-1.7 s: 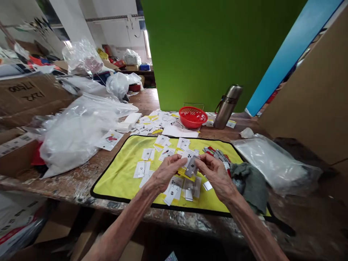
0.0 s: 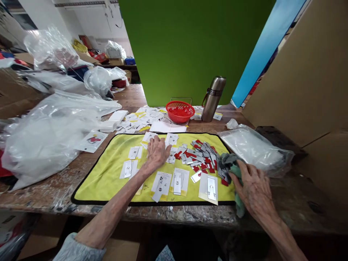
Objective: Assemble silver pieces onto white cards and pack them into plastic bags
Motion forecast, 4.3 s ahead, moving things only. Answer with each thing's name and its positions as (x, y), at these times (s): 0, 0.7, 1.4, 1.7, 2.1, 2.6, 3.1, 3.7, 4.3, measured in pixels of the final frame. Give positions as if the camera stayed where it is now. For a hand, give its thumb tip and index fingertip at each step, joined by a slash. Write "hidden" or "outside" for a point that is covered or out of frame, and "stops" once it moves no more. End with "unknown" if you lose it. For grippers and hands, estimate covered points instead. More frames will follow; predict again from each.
green cloth: (231, 170) (248, 175) (222, 145) (227, 144) (210, 145) (215, 154) (236, 154) stops
flat silver piece: hidden (197, 152) (208, 145) (205, 144) (209, 142) (215, 140) (199, 138) (196, 154) (181, 148)
white card with yellow edge: hidden hidden hidden hidden hidden hidden hidden (163, 148) (177, 145)
left hand: (169, 145)/(166, 142) (195, 155)/(195, 152) (213, 146)/(211, 141) (206, 147)/(207, 140) unknown
right hand: (235, 170)/(236, 161) (253, 159)/(254, 163) (219, 133)/(219, 130) (241, 126)/(242, 130) (208, 151)/(200, 140) (209, 141)/(208, 144) (200, 138)/(199, 136) (193, 146)/(198, 150) (176, 142)/(181, 139)

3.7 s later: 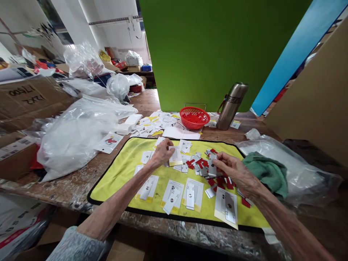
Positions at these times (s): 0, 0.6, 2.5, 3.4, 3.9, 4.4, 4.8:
flat silver piece: (212, 167) (195, 157) (199, 150) stops
white card with yellow edge: (175, 155) (190, 155) (198, 147) stops
handful of red pieces: hidden hidden (195, 119) (195, 123) (182, 143) (172, 142) (169, 143)
left hand: (174, 150)/(173, 147) (195, 147)/(190, 145) (195, 121)/(196, 117) (200, 126)/(196, 122) (187, 143)/(185, 141) (179, 141)/(174, 140) (175, 142)/(171, 141)
right hand: (210, 158)/(215, 162) (190, 151)/(195, 148) (205, 126)/(201, 127) (199, 117)/(201, 120) (201, 145)/(201, 146) (186, 142)/(189, 146) (183, 141)/(183, 145)

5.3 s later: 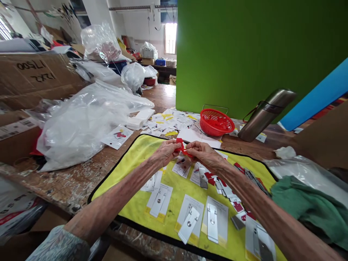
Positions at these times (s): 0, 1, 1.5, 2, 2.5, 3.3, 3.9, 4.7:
handful of red pieces: (179, 145) (171, 152) (165, 157) (153, 161) (149, 159) (133, 172) (136, 180) (158, 188)
small red piece: (186, 152) (173, 141) (177, 147) stops
small red piece: hidden hidden hidden (169, 153) (159, 159) stops
left hand: (183, 145)/(181, 144) (178, 148)/(174, 149) (175, 152)/(169, 155) (164, 156)/(159, 157) (157, 149)/(153, 153) (144, 164)/(140, 166) (148, 168)/(143, 172) (167, 176)/(163, 170)
right hand: (185, 151)/(187, 150) (168, 139)/(174, 143) (185, 162)/(186, 167) (166, 149)/(168, 154) (152, 153)/(155, 159) (157, 177)/(158, 178) (158, 191)/(163, 198) (166, 181)/(168, 180)

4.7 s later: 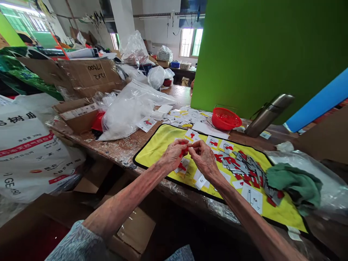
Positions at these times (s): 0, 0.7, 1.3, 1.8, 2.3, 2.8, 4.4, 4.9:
handful of red pieces: (183, 153) (192, 159) (212, 164) (210, 164) hidden hidden hidden hidden
stack of small plastic bags: (210, 130) (210, 130) (210, 130) (210, 130) (210, 130) (210, 130) (210, 130) (203, 126)
small red piece: (188, 147) (207, 165) (205, 178) stops
small red piece: hidden hidden (217, 162) (219, 183) stops
left hand: (189, 146)/(187, 141) (197, 156)/(197, 150) (218, 161)/(219, 157) (214, 162)/(216, 153) (233, 172)/(229, 166) (230, 184)/(231, 180) unknown
right hand: (189, 148)/(190, 148) (206, 163)/(209, 164) (219, 159)/(221, 161) (225, 177)/(226, 182) (235, 173)/(228, 184) (257, 190)/(252, 201) (236, 141)/(231, 142) (203, 133)/(207, 124)

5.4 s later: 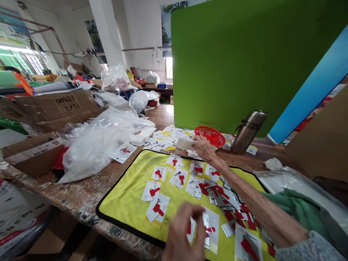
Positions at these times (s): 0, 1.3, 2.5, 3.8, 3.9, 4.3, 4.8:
stack of small plastic bags: (187, 146) (193, 166) (211, 173) (199, 163) (199, 164) (203, 167) (200, 166)
small white plastic bag: hidden hidden hidden hidden hidden (199, 161) (200, 225)
left hand: (193, 200)/(199, 197) (195, 153)/(193, 154) (207, 160)/(209, 162) (189, 158)/(185, 158) (190, 158)/(186, 157) (193, 157)/(192, 158) (214, 223)/(209, 214)
right hand: (194, 145)/(192, 143) (205, 170)/(204, 174) (216, 158)/(221, 166) (209, 178)/(204, 176) (209, 178)/(204, 176) (209, 165)/(208, 163) (217, 213)/(212, 206)

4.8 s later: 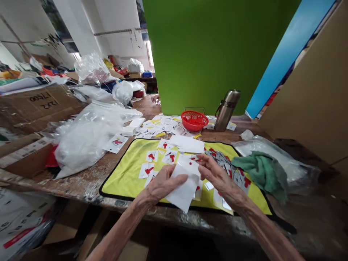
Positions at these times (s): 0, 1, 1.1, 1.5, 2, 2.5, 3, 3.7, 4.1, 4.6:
small white plastic bag: (184, 183) (183, 242) (182, 237) (186, 229) (178, 233) (196, 248) (197, 260) outside outside (184, 256)
left hand: (192, 178)/(192, 176) (183, 245)/outside (181, 244)/outside (184, 256)/outside (191, 260)/outside (182, 241)/(194, 250) (188, 237)/(194, 241) outside/(204, 252) outside/(204, 251) (188, 260)/(188, 231)
right hand: (195, 171)/(194, 170) (183, 250)/outside (186, 251)/(182, 257) unknown

